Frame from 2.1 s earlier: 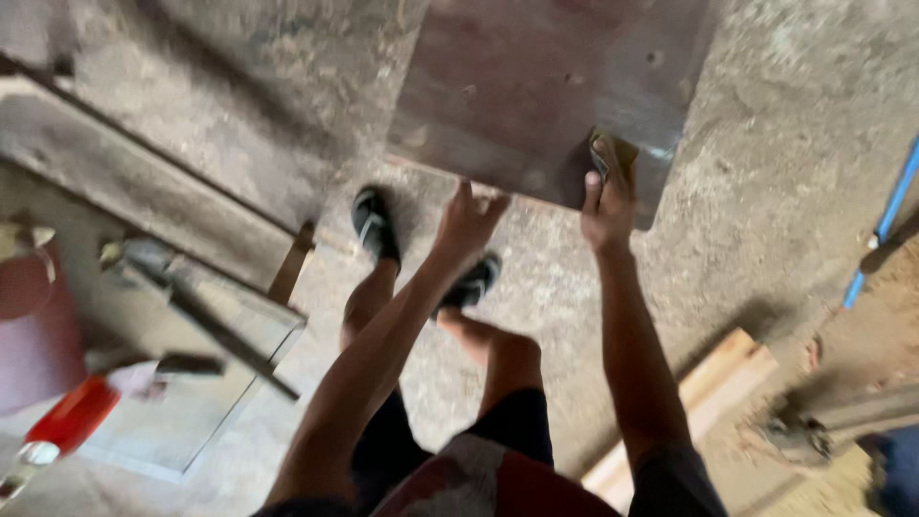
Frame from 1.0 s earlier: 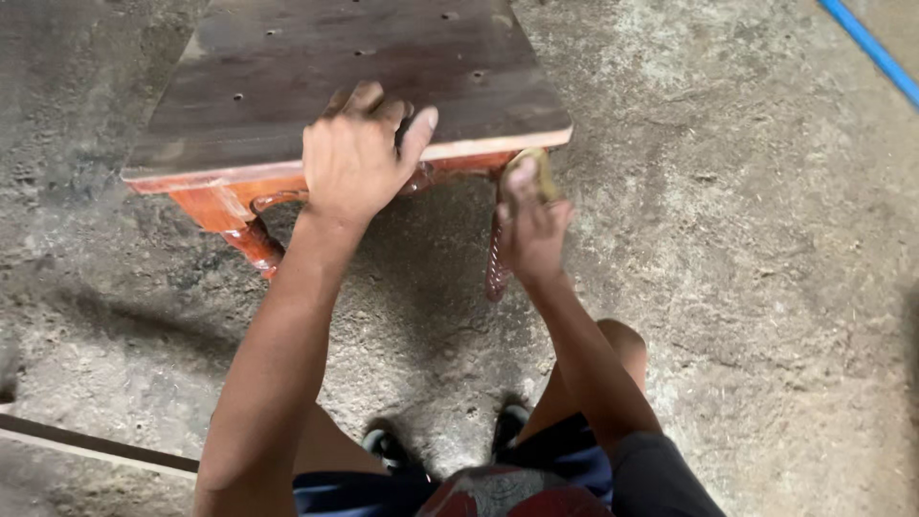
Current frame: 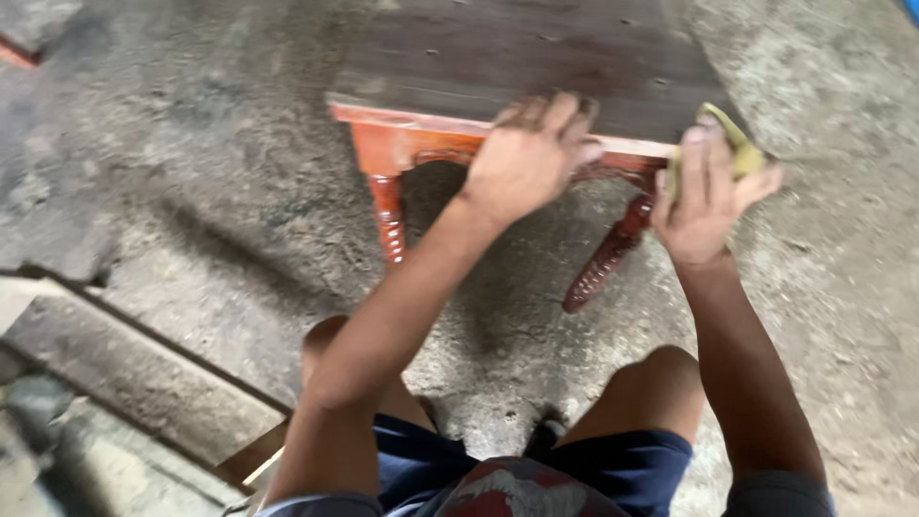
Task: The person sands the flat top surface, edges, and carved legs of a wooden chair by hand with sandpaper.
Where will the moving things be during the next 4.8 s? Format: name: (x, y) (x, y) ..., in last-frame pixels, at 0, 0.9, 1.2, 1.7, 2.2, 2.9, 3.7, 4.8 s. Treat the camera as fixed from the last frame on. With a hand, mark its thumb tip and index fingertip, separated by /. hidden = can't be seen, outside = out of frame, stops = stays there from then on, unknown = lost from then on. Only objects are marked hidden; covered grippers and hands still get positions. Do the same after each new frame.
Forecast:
carved wooden chair: (524, 79) (527, 77) (542, 64) (536, 65) (538, 70) (548, 75) (562, 83) (592, 94)
folded sandpaper: (722, 148) (749, 154) (512, 116) (568, 127) (687, 167) (747, 125) (835, 181) (665, 192)
left hand: (597, 150)/(585, 105) (496, 177)/(474, 82) (491, 168)/(479, 88) (516, 168)/(477, 95) (506, 171)/(474, 96) (501, 173)/(466, 96) (500, 191)/(468, 115) (622, 174)/(638, 140)
right hand: (674, 171)/(694, 131) (710, 196)/(733, 165) (532, 155)/(529, 130) (587, 155)/(580, 137) (592, 162)/(597, 137) (740, 154)/(710, 146) (774, 185)/(745, 176) (649, 226)/(657, 204)

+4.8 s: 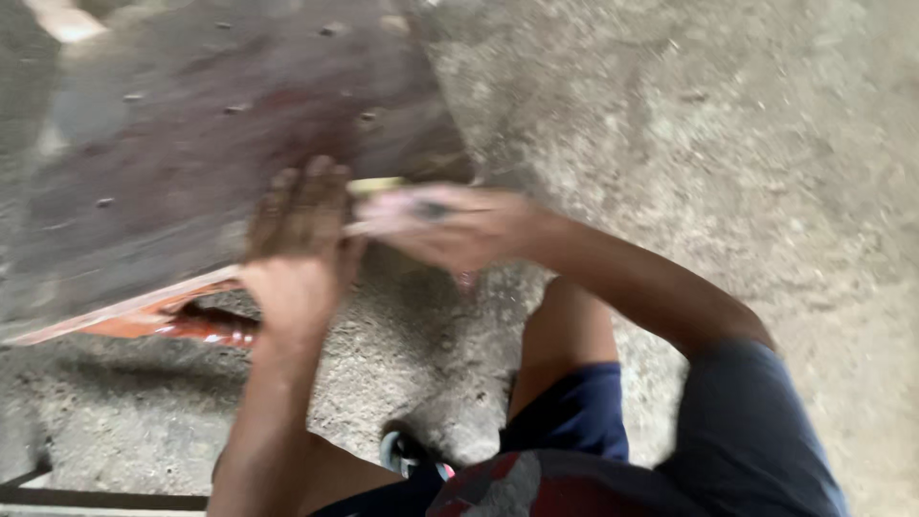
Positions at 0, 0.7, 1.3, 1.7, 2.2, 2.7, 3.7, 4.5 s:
carved wooden chair: (237, 151) (298, 142) (308, 150) (255, 196) (60, 343) (68, 278) (82, 285) (217, 160)
folded sandpaper: (402, 201) (427, 204) (545, 158) (365, 311) (402, 199) (4, 354) (202, 280) (433, 52)
left hand: (351, 202)/(333, 166) (367, 202)/(340, 163) (361, 206)/(341, 168) (367, 227)/(329, 176) (160, 345)/outside (186, 302)/(156, 298) (188, 313)/(141, 305) (230, 338)/(167, 342)
right hand: (417, 237)/(387, 229) (439, 220)/(413, 224) (530, 219)/(502, 211) (420, 314)/(405, 294) (399, 247)/(382, 219) (81, 357)/(18, 351) (212, 308)/(201, 304) (442, 40)/(464, 62)

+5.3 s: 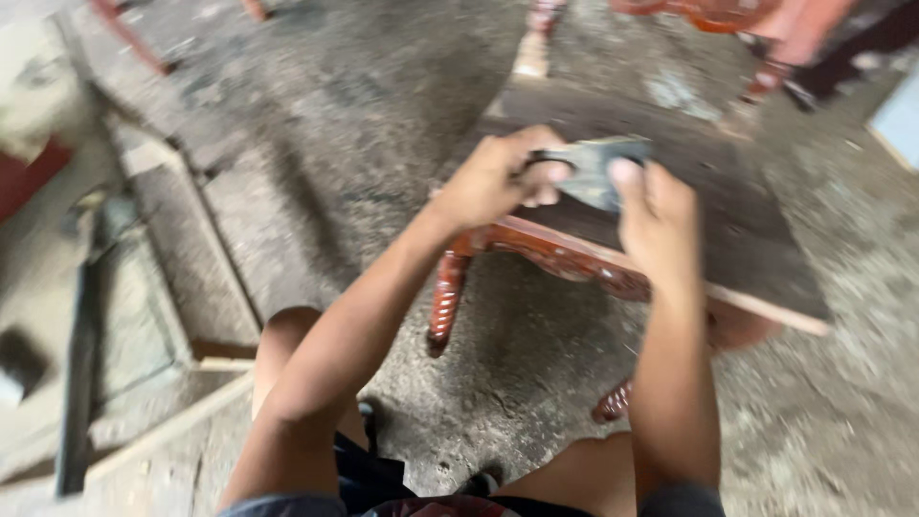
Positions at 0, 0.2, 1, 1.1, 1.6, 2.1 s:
carved wooden chair: (675, 187) (675, 187) (675, 187) (675, 187) (574, 165) (581, 145)
folded sandpaper: (596, 168) (600, 176) (596, 216) (606, 206) (635, 163) (459, 235)
left hand: (563, 171)/(567, 162) (560, 172)/(561, 171) (558, 194)/(552, 184) (545, 192)/(543, 175) (529, 156)/(508, 143) (534, 127)/(529, 123)
right hand: (621, 164)/(621, 180) (617, 178)/(622, 169) (576, 225)/(584, 206) (585, 213)/(589, 201) (616, 160)/(627, 156) (453, 237)/(465, 211)

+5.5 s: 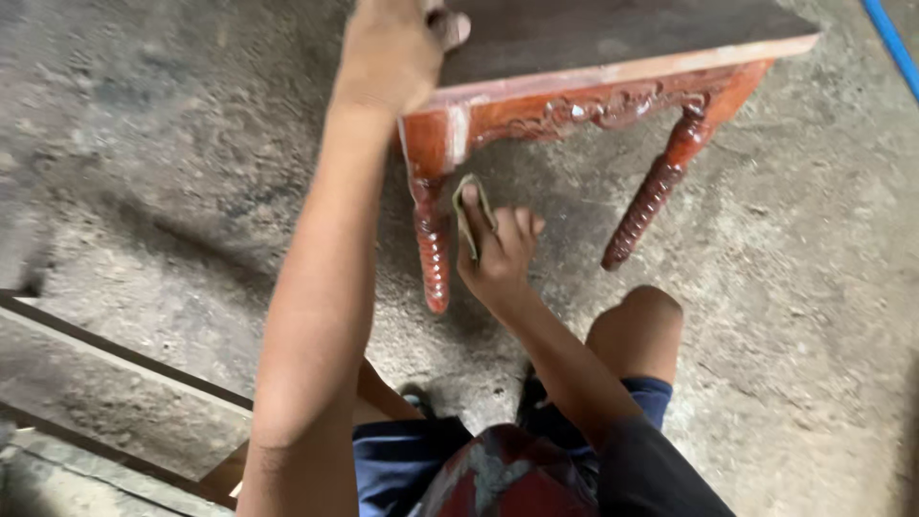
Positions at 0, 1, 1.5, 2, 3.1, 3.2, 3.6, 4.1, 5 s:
folded sandpaper: (472, 213) (463, 144) (469, 116) (463, 131) (476, 120) (466, 185) (497, 166) (466, 134) (469, 138)
right hand: (463, 209)/(465, 176) (449, 149)/(461, 114) (454, 150)/(468, 114) (447, 152)/(459, 122) (456, 150)/(466, 116) (464, 183)/(465, 154) (479, 178)/(491, 147) (456, 173)/(470, 137) (454, 163)/(471, 128)

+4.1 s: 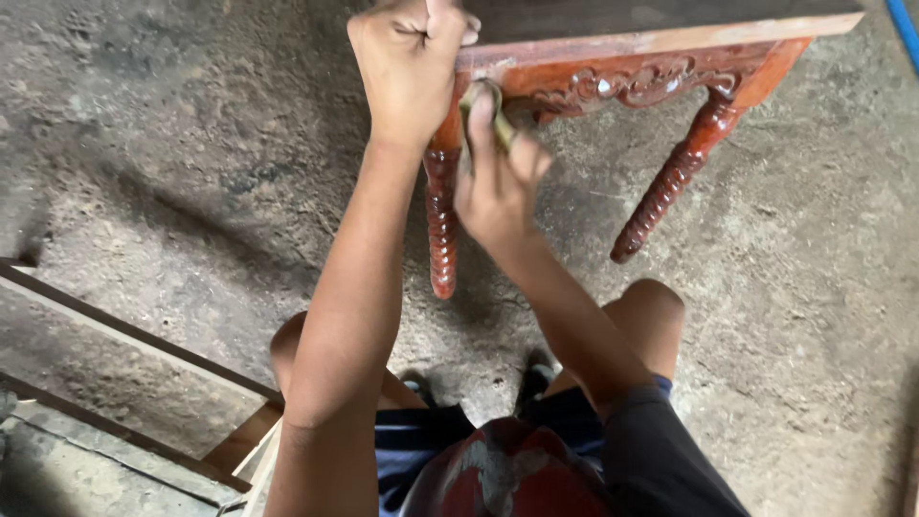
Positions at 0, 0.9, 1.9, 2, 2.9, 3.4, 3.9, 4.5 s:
carved wooden chair: (617, 50) (614, 56) (663, 29) (664, 17) (606, 38) (570, 57) (577, 53) (582, 53)
folded sandpaper: (485, 112) (488, 117) (597, 180) (600, 166) (532, 128) (500, 162) (507, 129) (514, 133)
left hand: outside/(463, 25) outside/(461, 37) (481, 37)/(468, 43) (487, 57)/(477, 55) (486, 108)/(484, 108) (470, 64)/(469, 60) (464, 29)/(464, 52) (463, 32)/(465, 56)
right hand: (472, 153)/(489, 115) (470, 142)/(491, 105) (608, 188)/(602, 176) (605, 174)/(600, 159) (509, 134)/(535, 104) (498, 144)/(498, 129) (498, 105)/(494, 85) (505, 103)/(497, 91)

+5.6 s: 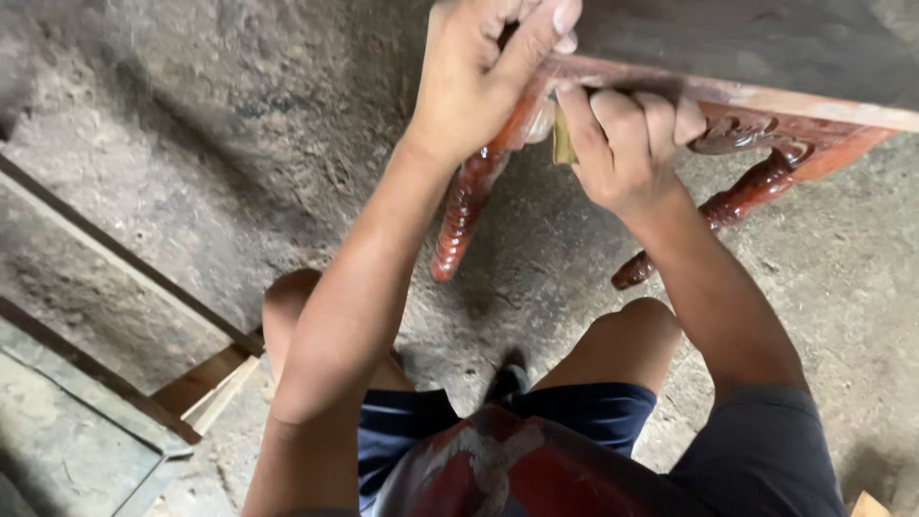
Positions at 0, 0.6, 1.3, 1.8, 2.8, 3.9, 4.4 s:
carved wooden chair: (704, 65) (693, 67) (714, 80) (731, 91) (834, 95) (753, 51) (691, 101)
folded sandpaper: (563, 132) (562, 131) (548, 136) (559, 142) (614, 269) (631, 194) (594, 206)
left hand: (573, 5)/(564, 22) (571, 3)/(561, 19) (572, 8)/(557, 29) (567, 5)/(562, 23) (545, 25)/(580, 31) outside (559, 22)/outside
right hand: (565, 104)/(557, 85) (573, 104)/(560, 81) (558, 113)/(554, 86) (560, 138)/(562, 117) (586, 273)/(590, 258) (640, 203)/(628, 185) (557, 194)/(550, 182)

